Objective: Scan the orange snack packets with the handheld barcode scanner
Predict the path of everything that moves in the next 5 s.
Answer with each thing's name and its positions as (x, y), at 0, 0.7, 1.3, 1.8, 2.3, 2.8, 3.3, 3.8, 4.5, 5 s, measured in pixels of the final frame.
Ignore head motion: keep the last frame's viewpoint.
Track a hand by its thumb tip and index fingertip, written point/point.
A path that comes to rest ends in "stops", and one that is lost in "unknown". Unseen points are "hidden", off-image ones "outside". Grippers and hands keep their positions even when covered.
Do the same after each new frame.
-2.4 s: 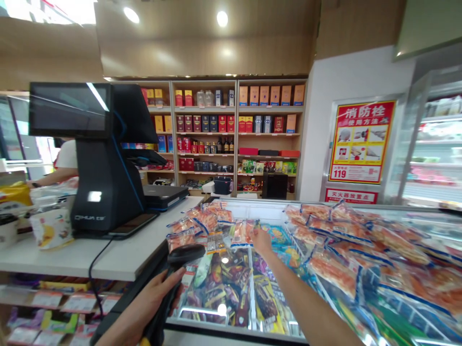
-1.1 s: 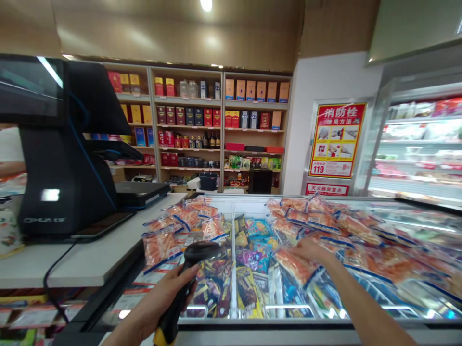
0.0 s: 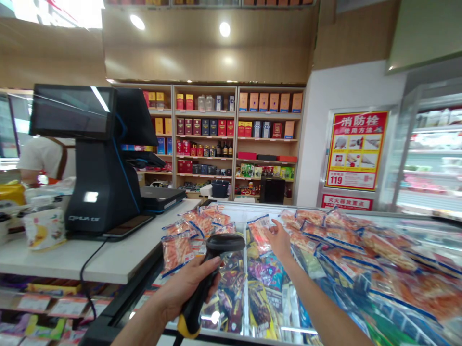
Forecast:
black and yellow barcode scanner: (212, 267) (227, 248) (240, 248) (237, 252) (237, 258) (241, 263) (202, 251) (179, 252) (222, 250) (227, 255)
orange snack packet: (261, 234) (261, 233) (274, 231) (278, 232) (277, 237) (275, 232) (261, 233) (222, 237) (222, 229) (222, 229)
left hand: (221, 257)/(216, 272) (232, 234)/(233, 247) (244, 240)/(244, 253) (243, 245)/(242, 258) (243, 248)/(243, 261) (249, 252)/(247, 267) (213, 239)/(209, 253) (191, 241)/(185, 255) (231, 241)/(228, 257) (236, 245)/(233, 259)
right hand: (265, 227)/(271, 220) (265, 230)/(266, 231) (275, 231)/(273, 232) (282, 230)/(279, 231) (270, 246)/(273, 235) (272, 244)/(272, 235) (271, 237)/(278, 228) (236, 233)/(235, 229) (297, 242)/(294, 233) (302, 253)/(297, 239)

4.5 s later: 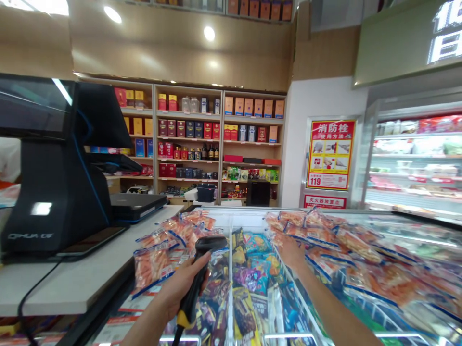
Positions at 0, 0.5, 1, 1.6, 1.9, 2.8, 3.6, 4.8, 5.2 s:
black and yellow barcode scanner: (201, 262) (207, 267) (203, 271) (212, 250) (215, 265) (216, 262) (178, 259) (205, 265) (207, 262)
orange snack packet: (280, 240) (282, 245) (275, 254) (266, 252) (254, 242) (257, 238) (243, 235) (211, 228) (211, 228)
left hand: (211, 251)/(208, 269) (217, 255)/(213, 270) (213, 256)/(209, 271) (220, 239)/(218, 251) (223, 254)/(220, 269) (223, 249)/(224, 263) (191, 245)/(184, 259) (216, 253)/(211, 271) (217, 252)/(212, 271)
right hand: (280, 245)/(278, 235) (285, 256)/(280, 241) (291, 254)/(284, 255) (269, 252)/(276, 261) (264, 242)/(263, 239) (262, 241)/(262, 237) (253, 234)/(253, 232) (294, 245)/(287, 239) (298, 244)/(292, 236)

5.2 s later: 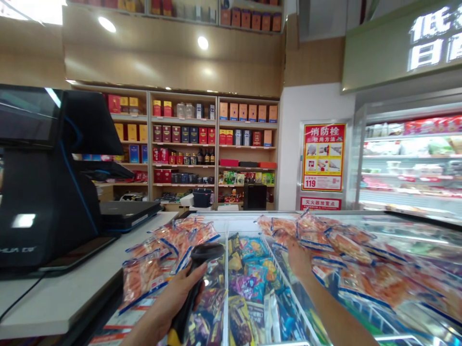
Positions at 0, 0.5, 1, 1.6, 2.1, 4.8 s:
black and yellow barcode scanner: (198, 271) (195, 274) (187, 279) (201, 274) (147, 270) (217, 263)
orange snack packet: (287, 241) (267, 257) (271, 257) (253, 241) (231, 233) (186, 232)
orange snack packet: (269, 226) (248, 242) (236, 245) hidden hidden hidden
orange snack packet: (285, 227) (285, 227) (285, 227) (285, 227) (285, 227) (261, 240)
left hand: (208, 259)/(203, 279) (206, 261)/(200, 279) (199, 265)/(194, 285) (212, 261)/(212, 273) (161, 254)/(159, 270) (223, 248)/(225, 262)
right hand: (293, 248)/(287, 239) (271, 257)/(272, 254) (272, 247)/(277, 249) (256, 240)/(260, 230) (237, 226)/(244, 223) (264, 256)/(268, 254)

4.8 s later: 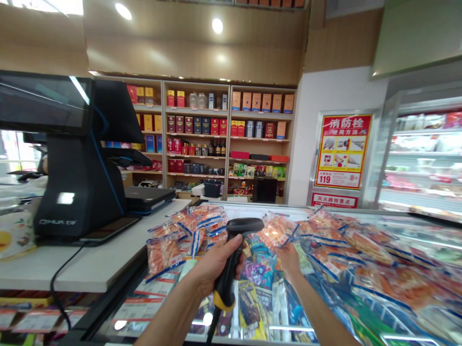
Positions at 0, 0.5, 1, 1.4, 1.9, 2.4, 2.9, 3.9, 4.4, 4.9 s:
black and yellow barcode scanner: (234, 248) (229, 250) (194, 252) (200, 254) (205, 259) (219, 265) (211, 261) (204, 257) (211, 253) (211, 258)
orange snack packet: (276, 231) (259, 231) (241, 230) (232, 228) (232, 228) (232, 228) (232, 228) hidden hidden hidden
orange snack packet: hidden hidden (280, 225) (280, 225) (280, 224) (276, 231) (273, 232) (240, 229) stops
left hand: (241, 234)/(242, 248) (235, 235)/(237, 247) (205, 238)/(204, 253) (208, 243)/(209, 257) (213, 247)/(214, 264) (227, 252)/(225, 267) (221, 249)/(218, 264) (215, 245)/(211, 261) (220, 243)/(217, 262) (220, 248)/(216, 263)

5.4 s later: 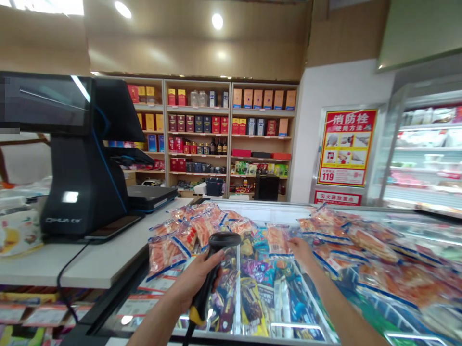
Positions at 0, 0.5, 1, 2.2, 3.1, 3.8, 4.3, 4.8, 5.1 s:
black and yellow barcode scanner: (214, 262) (230, 270) (226, 269) (224, 263) (225, 270) (222, 269) (205, 262) (205, 264) (224, 265)
orange snack packet: (278, 240) (283, 234) (279, 235) (234, 230) (234, 230) (234, 230) (234, 230) hidden hidden
orange snack packet: (310, 225) (310, 225) (310, 225) (310, 225) (280, 225) (271, 226) (256, 237) (244, 233) (247, 231)
left hand: (224, 249)/(220, 266) (238, 258)/(234, 273) (235, 258)/(230, 273) (234, 254)/(231, 274) (233, 257)/(230, 273) (228, 256)/(227, 271) (213, 249)/(213, 265) (217, 252)/(215, 268) (232, 254)/(231, 271)
right hand: (288, 243)/(286, 246) (293, 239)/(291, 239) (289, 239)/(287, 239) (320, 234)/(318, 225) (287, 241)/(285, 244) (279, 241)/(274, 242) (266, 248)/(261, 248) (259, 247)/(251, 242) (309, 246)/(305, 237)

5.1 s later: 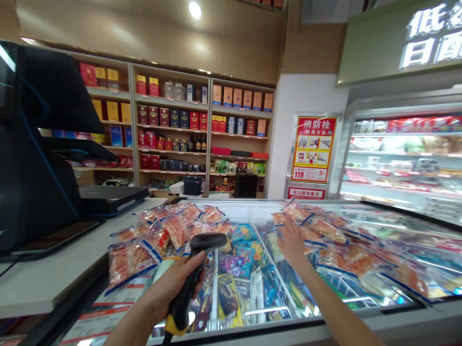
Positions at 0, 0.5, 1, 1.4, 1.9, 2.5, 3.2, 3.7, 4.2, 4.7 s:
black and yellow barcode scanner: (197, 265) (206, 263) (202, 262) (204, 259) (202, 256) (193, 250) (154, 262) (181, 262) (204, 261) (201, 261)
orange snack packet: (303, 234) (294, 233) (265, 225) (253, 226) (250, 228) (246, 226) (206, 229) (218, 225) stops
orange snack packet: hidden hidden hidden (286, 245) (286, 245) (286, 245) (286, 245) (286, 245) (271, 241) (264, 243)
left hand: (206, 253)/(205, 270) (214, 250)/(214, 269) (212, 248)/(209, 265) (212, 246)/(213, 260) (209, 242)/(211, 256) (201, 235)/(203, 250) (167, 245)/(164, 261) (192, 248)/(191, 265) (213, 248)/(209, 266) (210, 248)/(208, 262)
right hand: (281, 238)/(278, 230) (298, 238)/(301, 236) (273, 229)/(274, 227) (263, 232)/(262, 229) (260, 232)/(260, 229) (257, 231)/(258, 227) (219, 233)/(220, 222) (245, 232)/(247, 223) (271, 242)/(266, 237) (268, 235)/(275, 238)

